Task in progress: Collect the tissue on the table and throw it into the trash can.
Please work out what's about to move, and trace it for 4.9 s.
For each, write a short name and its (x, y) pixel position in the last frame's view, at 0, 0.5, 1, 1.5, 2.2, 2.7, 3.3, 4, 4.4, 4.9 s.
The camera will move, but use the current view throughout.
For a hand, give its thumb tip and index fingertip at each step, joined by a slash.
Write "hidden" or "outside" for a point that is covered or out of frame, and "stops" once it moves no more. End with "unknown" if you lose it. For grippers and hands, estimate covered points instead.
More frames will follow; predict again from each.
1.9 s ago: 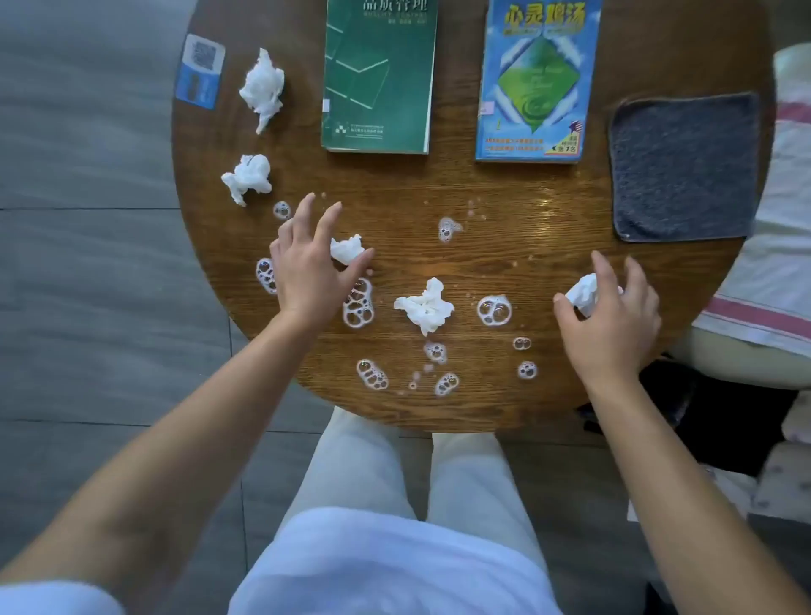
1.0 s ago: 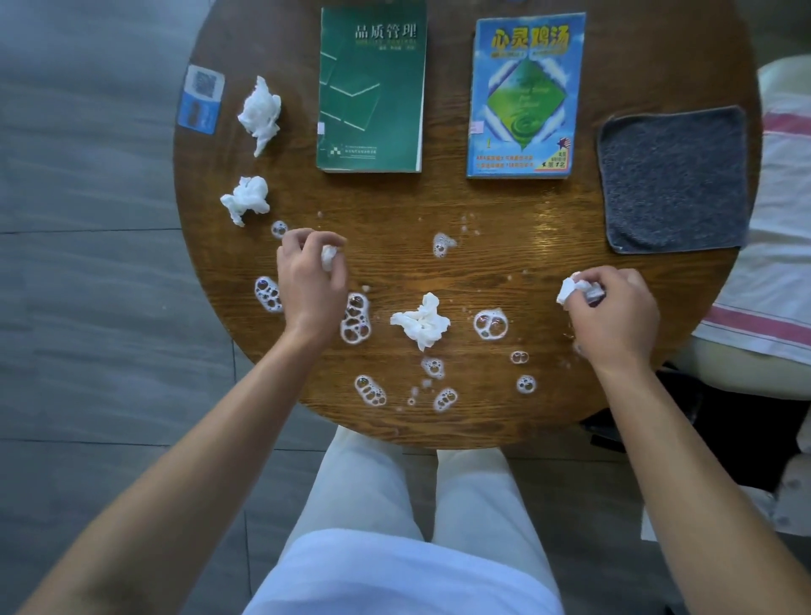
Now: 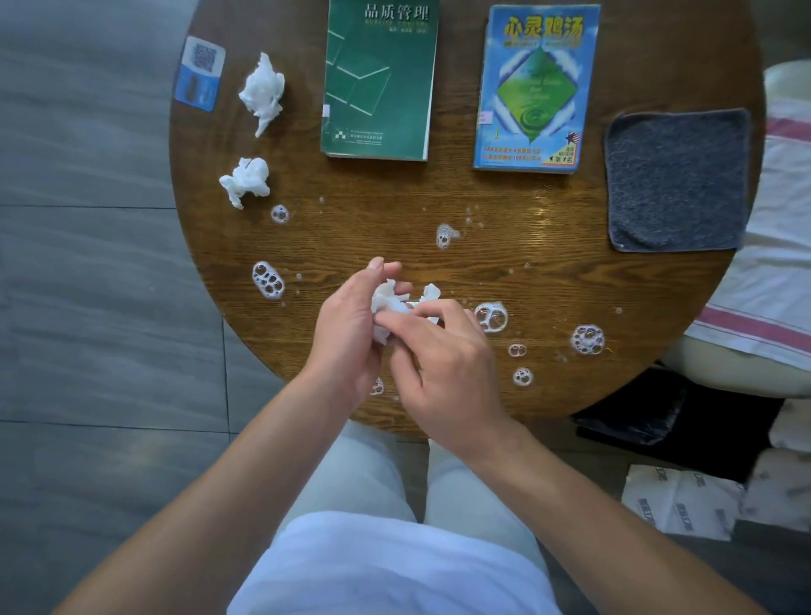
crumpled white tissue: (387, 302) (344, 303) (345, 319) (346, 319) (335, 307) (282, 335) (156, 273) (139, 244) (138, 229) (133, 219)
crumpled white tissue: (428, 298) (428, 298) (412, 316) (346, 302) hidden hidden hidden hidden hidden hidden
crumpled white tissue: (262, 91) (262, 91) (262, 91) (262, 91) (262, 91) (262, 91) (262, 91) (259, 108) (188, 99) (131, 240)
left hand: (383, 262)/(403, 271) (340, 257)/(358, 265) (339, 275)/(357, 282) (340, 269)/(374, 275) (330, 255)/(341, 276) (266, 287)/(284, 304) (132, 229)/(162, 243) (125, 208)/(148, 216) (127, 192)/(150, 196) (110, 178)/(154, 186)
right hand: (406, 339)/(384, 315) (443, 317)/(445, 284) (436, 320)/(436, 312) (365, 312)/(368, 305) (381, 299)/(367, 281) (401, 337)/(391, 306) (282, 213)/(282, 158) (258, 113)/(253, 94) (183, 98)/(186, 85) (114, 215)/(112, 207)

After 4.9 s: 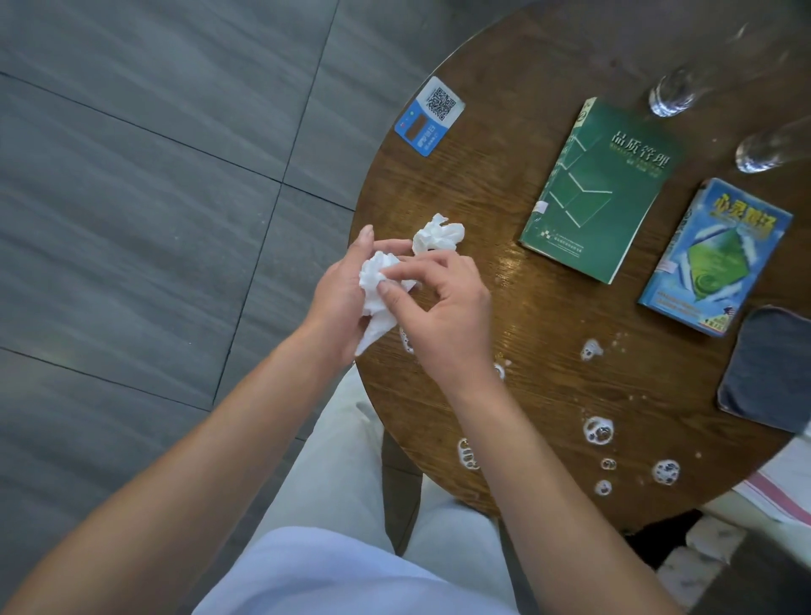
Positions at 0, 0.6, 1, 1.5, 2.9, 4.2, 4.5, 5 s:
crumpled white tissue: (376, 276) (377, 289) (351, 310) (349, 306) outside outside outside outside
left hand: (373, 230)/(410, 251) (382, 241)/(393, 258) (354, 266)/(367, 281) (352, 263)/(368, 278) outside outside outside outside
right hand: (386, 282)/(386, 273) (422, 246)/(424, 233) (436, 242)/(456, 211) (458, 244)/(461, 236) outside outside outside outside

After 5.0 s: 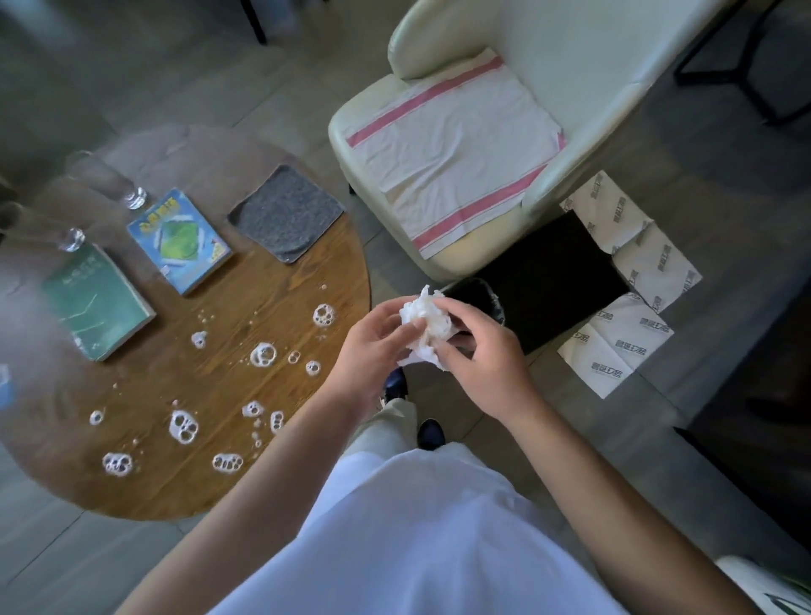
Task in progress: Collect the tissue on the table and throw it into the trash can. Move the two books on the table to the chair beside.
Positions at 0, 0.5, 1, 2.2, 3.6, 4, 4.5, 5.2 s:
crumpled white tissue: (424, 323) (485, 273) (490, 294) (448, 325) (443, 331) stops
left hand: (421, 325)/(423, 306) (504, 270)/(496, 247) (503, 287)/(488, 279) (450, 321)/(446, 323) (493, 247)/(476, 235) (490, 240)/(468, 203) (240, 428)/(170, 361) outside
right hand: (435, 346)/(435, 300) (504, 277)/(502, 259) (510, 287)/(502, 274) (449, 316)/(449, 320) (530, 250)/(522, 235) (580, 221)/(568, 181) (493, 302)/(481, 227) (197, 314)/(156, 232)

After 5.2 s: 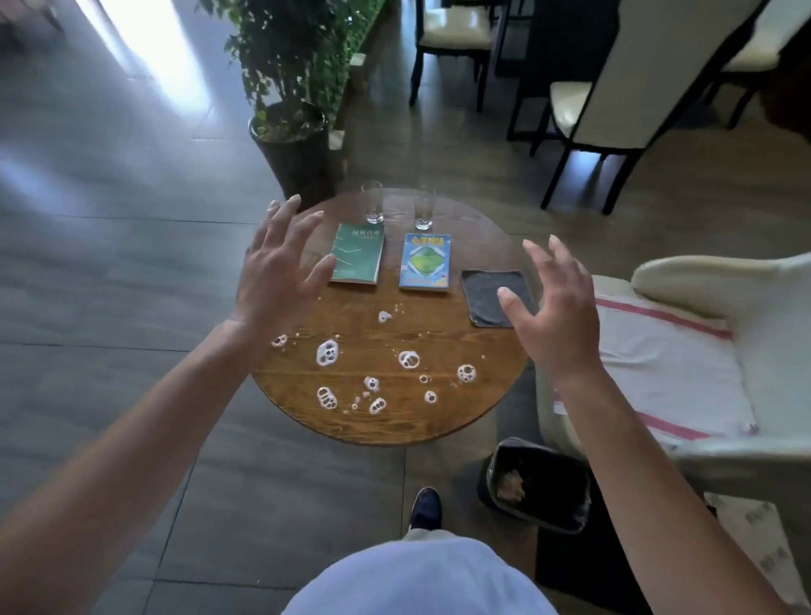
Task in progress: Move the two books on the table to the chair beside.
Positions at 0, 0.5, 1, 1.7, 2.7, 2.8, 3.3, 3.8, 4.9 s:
green book: (357, 254) (357, 254) (357, 254) (357, 254) (361, 244) (362, 244) (363, 245) (358, 214) (352, 207)
blue book: (426, 261) (426, 261) (426, 261) (426, 261) (430, 260) (429, 260) (424, 252) (462, 213) (481, 272)
left hand: (331, 255)/(319, 215) (338, 227)/(324, 203) (328, 228)/(321, 205) (341, 256)/(330, 242) (349, 253)/(340, 249) (348, 254)/(341, 249) (346, 251)/(343, 250) (339, 222)/(349, 236) (303, 236)/(302, 158)
right hand: (505, 288)/(529, 243) (469, 236)/(483, 206) (432, 234)/(448, 213) (419, 265)/(445, 258) (418, 268)/(444, 277) (420, 269)/(437, 274) (428, 259)/(435, 251) (468, 241)/(475, 223) (511, 278)/(566, 226)

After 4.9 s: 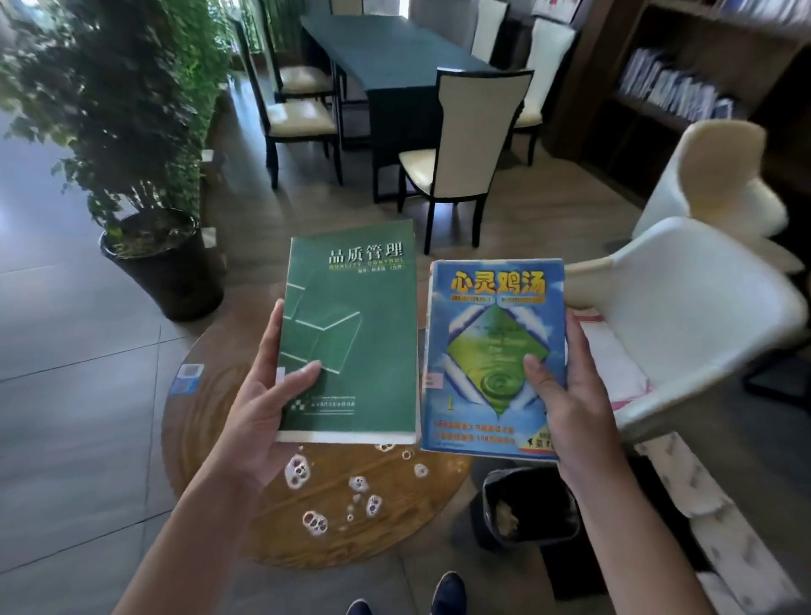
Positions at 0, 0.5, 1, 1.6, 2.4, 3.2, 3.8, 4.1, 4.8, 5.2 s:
green book: (351, 332) (429, 339) (562, 395) (608, 344) (671, 334) (628, 307) (565, 324) (579, 322) (568, 334) (559, 338)
blue book: (495, 358) (592, 382) (779, 493) (777, 414) outside (714, 367) (632, 355) (635, 351) (604, 360) (596, 368)
left hand: (323, 379)/(297, 304) (403, 380)/(383, 301) (552, 414)/(539, 375) (608, 349)/(598, 325) (677, 332)/(667, 297) (627, 294)/(636, 273) (568, 310)/(563, 297) (579, 309)/(579, 296) (566, 321)/(569, 308) (555, 323)/(556, 310)
right hand: (528, 357)/(552, 305) (635, 390)/(675, 334) outside outside outside (741, 365)/(762, 363) (642, 348)/(660, 351) (636, 348)/(652, 345) (600, 358)/(615, 355) (591, 374)/(611, 368)

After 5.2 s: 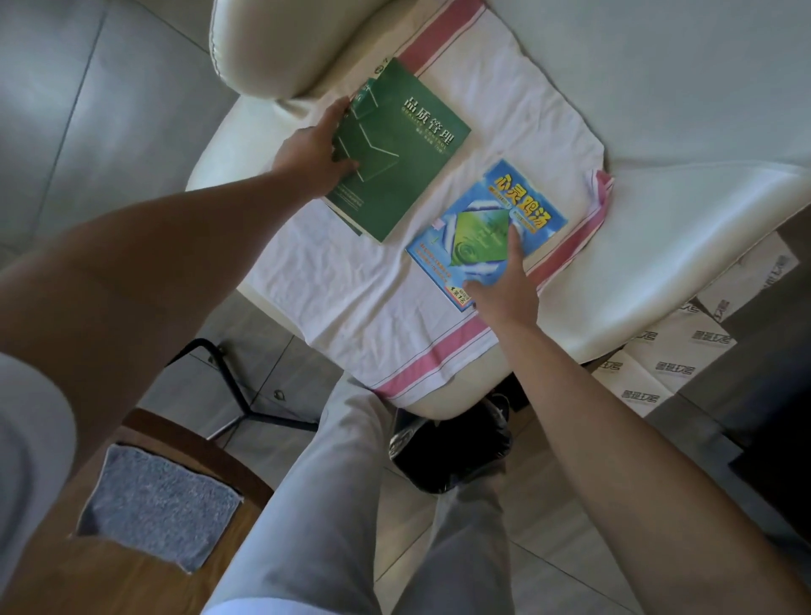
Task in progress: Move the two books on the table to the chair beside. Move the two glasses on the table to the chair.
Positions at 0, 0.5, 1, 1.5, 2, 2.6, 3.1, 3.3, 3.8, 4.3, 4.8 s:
left hand: (355, 163)/(343, 98) (369, 204)/(374, 147) (382, 217)/(386, 166) (554, 402)/(544, 316) unknown
right hand: (472, 282)/(515, 226) (467, 274)/(483, 231) (482, 285)/(489, 240) outside unknown

